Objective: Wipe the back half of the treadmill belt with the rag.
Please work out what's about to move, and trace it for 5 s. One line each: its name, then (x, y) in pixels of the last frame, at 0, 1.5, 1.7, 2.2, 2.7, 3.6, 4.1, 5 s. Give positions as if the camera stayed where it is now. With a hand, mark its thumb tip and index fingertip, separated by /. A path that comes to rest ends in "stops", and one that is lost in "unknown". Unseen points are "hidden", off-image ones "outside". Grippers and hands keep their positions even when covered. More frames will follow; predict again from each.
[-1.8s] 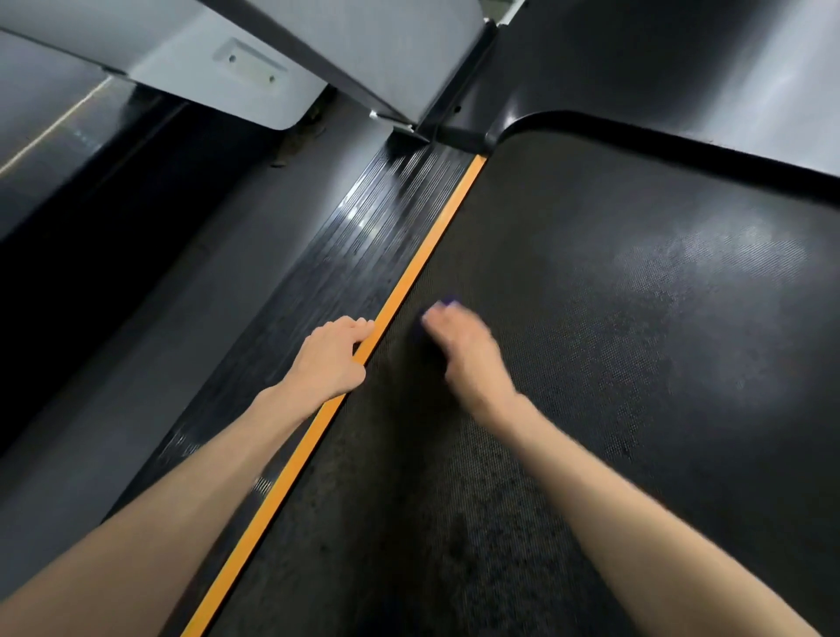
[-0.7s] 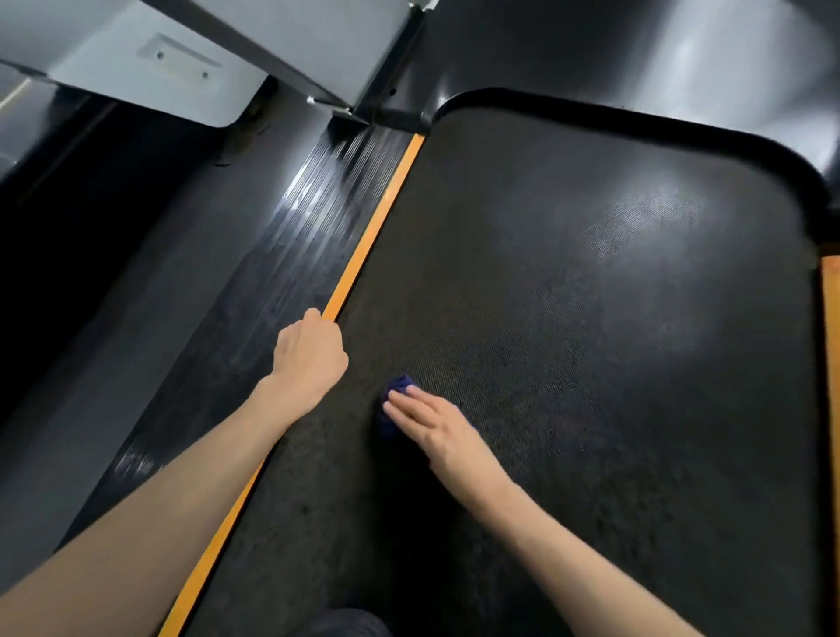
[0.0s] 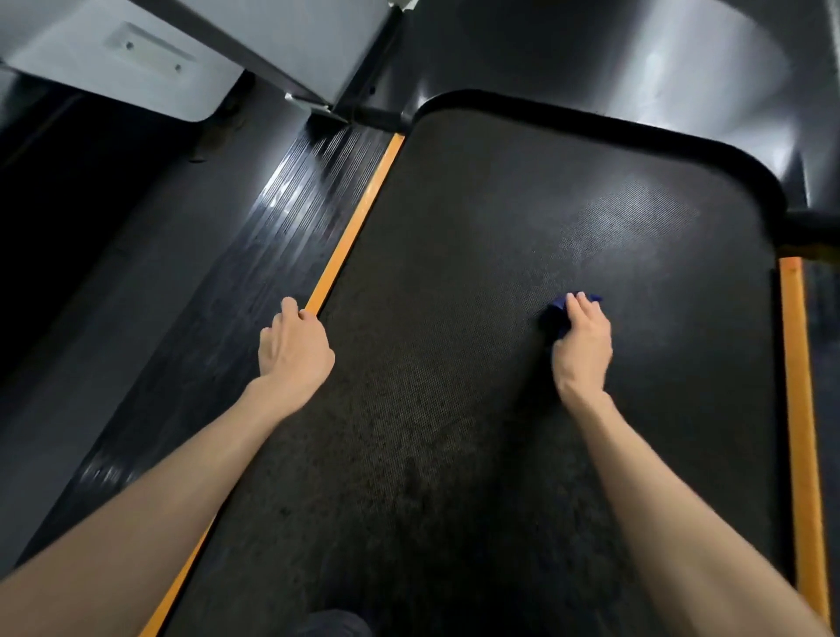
blue rag: (567, 313) (535, 265) (556, 244) (574, 244) (521, 302) (491, 327) (393, 341) (327, 333)
left hand: (313, 341)/(306, 326) (327, 323)/(322, 332) (334, 326)/(325, 331) (323, 327)/(322, 334) (307, 332)/(311, 310) (288, 358)/(305, 299) (279, 356)/(307, 302) (254, 415)/(269, 356)
right hand: (574, 347)/(573, 305) (533, 295)/(524, 268) (562, 267)/(549, 239) (586, 268)/(579, 239) (529, 338)/(527, 282) (508, 359)/(495, 306) (412, 360)/(395, 337) (345, 345)/(333, 334)

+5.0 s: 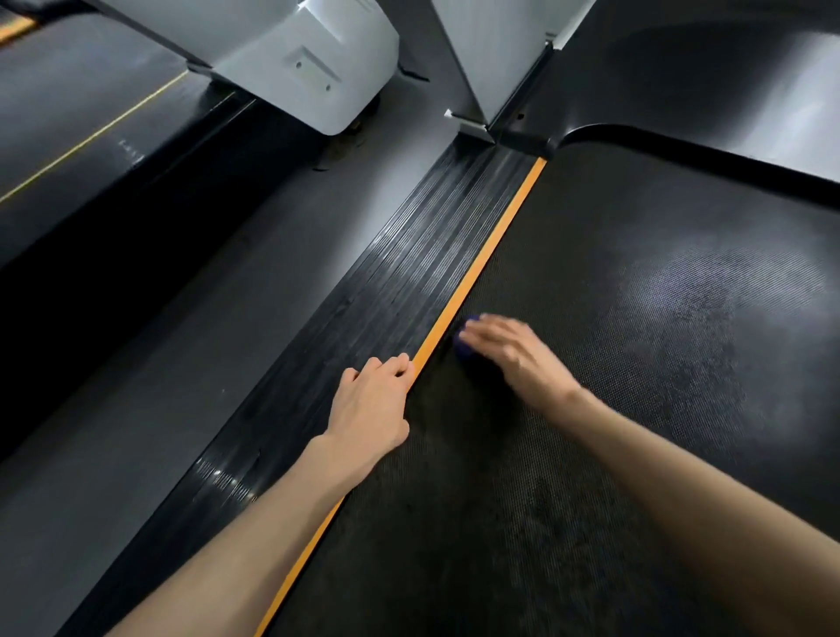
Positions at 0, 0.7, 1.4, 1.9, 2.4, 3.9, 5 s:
blue rag: (469, 335) (456, 359) (601, 380) (685, 408) (698, 408) (552, 408) (457, 364)
left hand: (396, 401)/(415, 347) (404, 403)/(414, 351) (384, 421)/(408, 366) (406, 405)/(412, 396) (422, 389)/(417, 392) (390, 400)/(407, 353) (370, 416)/(408, 359)
right hand: (489, 349)/(469, 337) (476, 393)/(455, 366) (617, 404)/(605, 379) (701, 446)/(686, 409) (719, 456)/(709, 408) (580, 442)/(556, 404) (481, 392)/(457, 371)

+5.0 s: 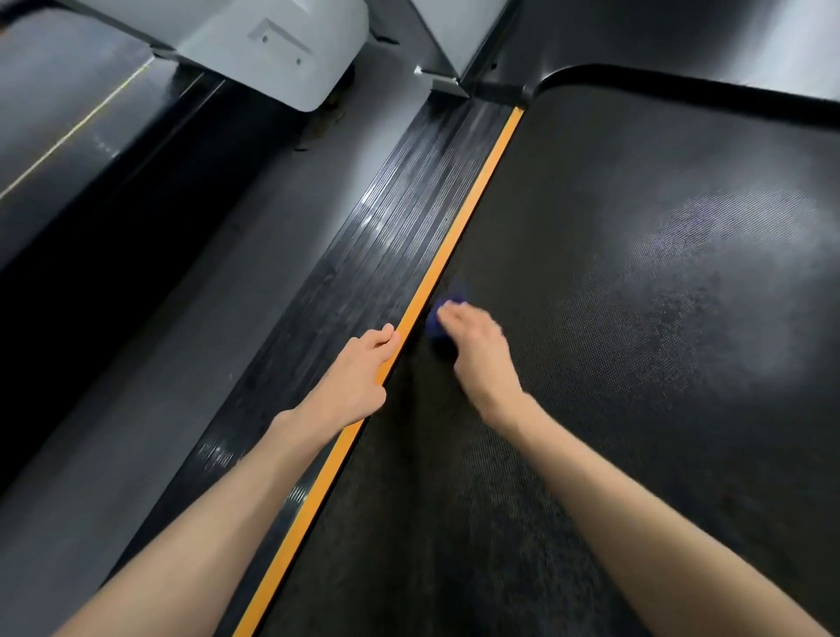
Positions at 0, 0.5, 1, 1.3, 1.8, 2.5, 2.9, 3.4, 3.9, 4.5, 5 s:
blue rag: (444, 319) (423, 359) (407, 430) (569, 348) (550, 387) (594, 413) (570, 419) (493, 340) (429, 364) (422, 362) (440, 342)
left hand: (364, 376)/(396, 320) (369, 376)/(398, 320) (365, 374)/(398, 322) (375, 379)/(399, 324) (379, 382)/(397, 322) (376, 384)/(397, 327) (370, 381)/(399, 324) (362, 393)/(384, 361) (348, 400)/(376, 360) (349, 397)/(375, 364) (351, 403)/(375, 367)
right hand: (468, 344)/(445, 327) (442, 390)/(419, 377) (433, 458)/(403, 436) (570, 404)/(557, 357) (561, 433)/(542, 394) (627, 452)/(589, 413) (599, 461)/(564, 415) (511, 373)/(494, 337) (446, 393)/(424, 368) (452, 372)/(427, 359) (477, 359)/(442, 340)

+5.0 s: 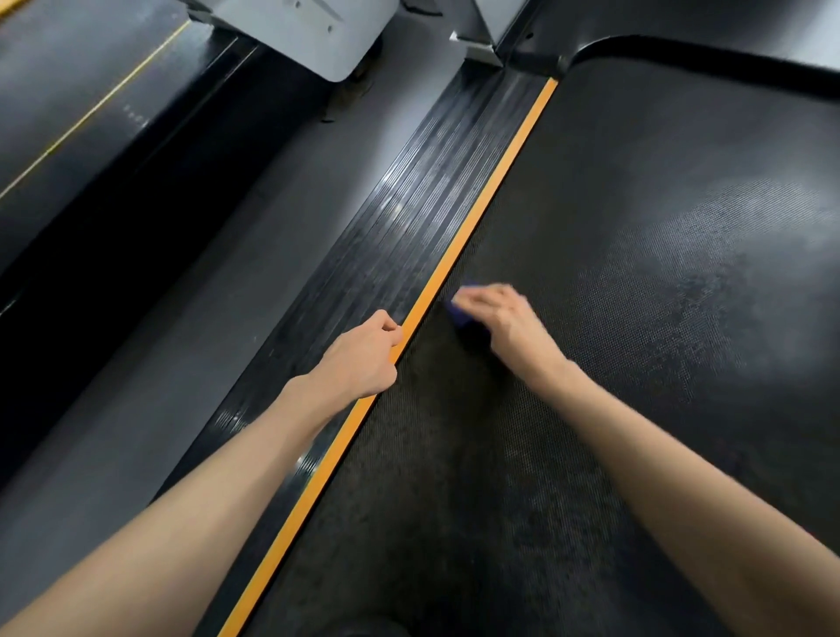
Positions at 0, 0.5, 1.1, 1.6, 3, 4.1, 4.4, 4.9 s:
blue rag: (463, 306) (554, 362) (592, 342) (459, 350) (462, 295) (508, 396) (688, 392) (736, 415)
left hand: (378, 357)/(400, 326) (383, 368)/(398, 339) (359, 385)/(394, 332) (355, 374)/(388, 337) (339, 376)/(390, 335) (427, 375)/(449, 334) (504, 385)/(536, 339) (775, 455)/(733, 390)
right hand: (499, 324)/(465, 305) (581, 400)/(561, 359) (607, 390)/(602, 342) (473, 395)/(457, 350) (481, 320)/(460, 306) (531, 452)/(510, 395) (713, 443)/(687, 388) outside

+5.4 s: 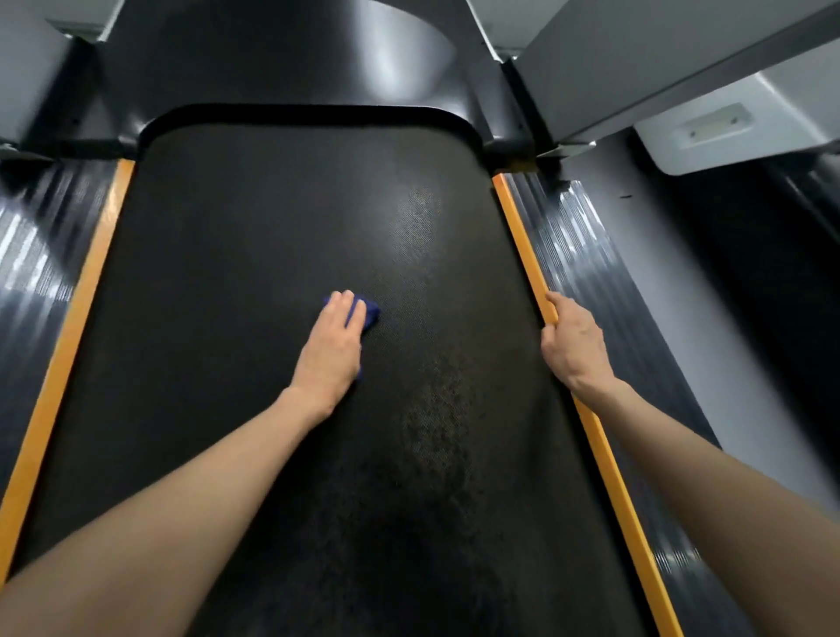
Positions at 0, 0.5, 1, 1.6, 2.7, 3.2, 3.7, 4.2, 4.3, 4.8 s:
blue rag: (360, 317) (441, 300) (408, 274) (495, 305) (525, 381) (534, 400) (539, 427) (503, 374) (515, 423) (475, 337)
left hand: (340, 361)/(346, 310) (448, 314)/(477, 288) (406, 280)/(400, 262) (479, 310)/(495, 299) (506, 385)/(524, 380) (515, 416)/(538, 401) (523, 442)/(538, 429) (493, 391)/(497, 377) (497, 441)/(513, 426) (459, 353)/(475, 335)
right hand: (554, 320)/(551, 289) (569, 323)/(573, 295) (564, 324)/(569, 293) (565, 327)/(570, 296) (567, 327)/(572, 296) (589, 363)/(583, 323) (591, 392)/(590, 342) (590, 386)/(589, 342) (589, 385)/(589, 342) (592, 372)/(589, 343)

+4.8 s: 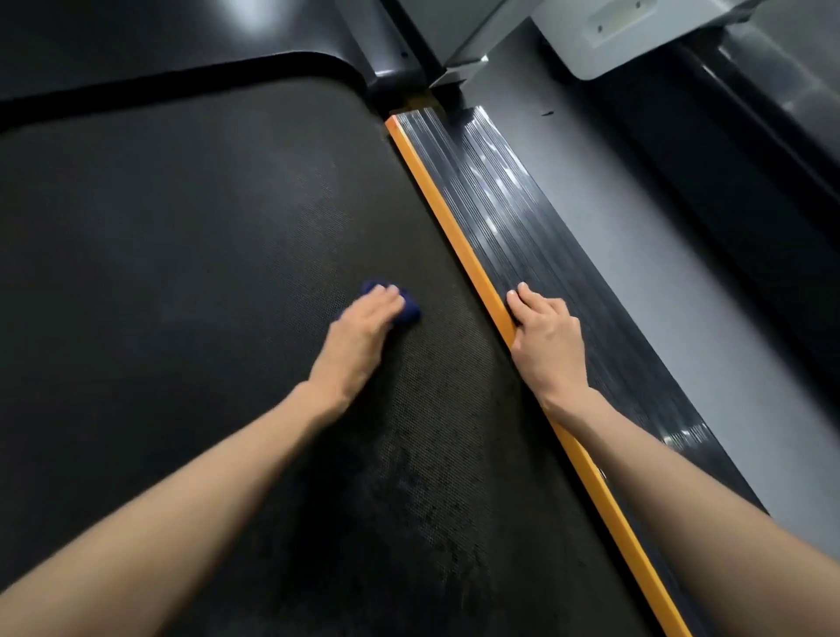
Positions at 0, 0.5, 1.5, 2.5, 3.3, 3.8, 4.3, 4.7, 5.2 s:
blue rag: (396, 306) (318, 232) (481, 390) (493, 407) (456, 445) (401, 408) (357, 396) (294, 348) (459, 415)
left hand: (383, 327)/(396, 304) (303, 235)/(307, 226) (472, 402)/(482, 389) (462, 404)/(484, 392) (449, 468)/(469, 440) (379, 438)/(401, 400) (343, 426)/(360, 389) (281, 361)/(288, 325) (432, 431)/(454, 395)
right hand: (522, 315)/(515, 284) (504, 284)/(493, 250) (510, 313)/(499, 273) (544, 373)/(533, 317) (543, 379)/(535, 316) (540, 380)/(534, 316) (540, 378)/(531, 323) (575, 404)/(550, 364) (562, 392)/(550, 362)

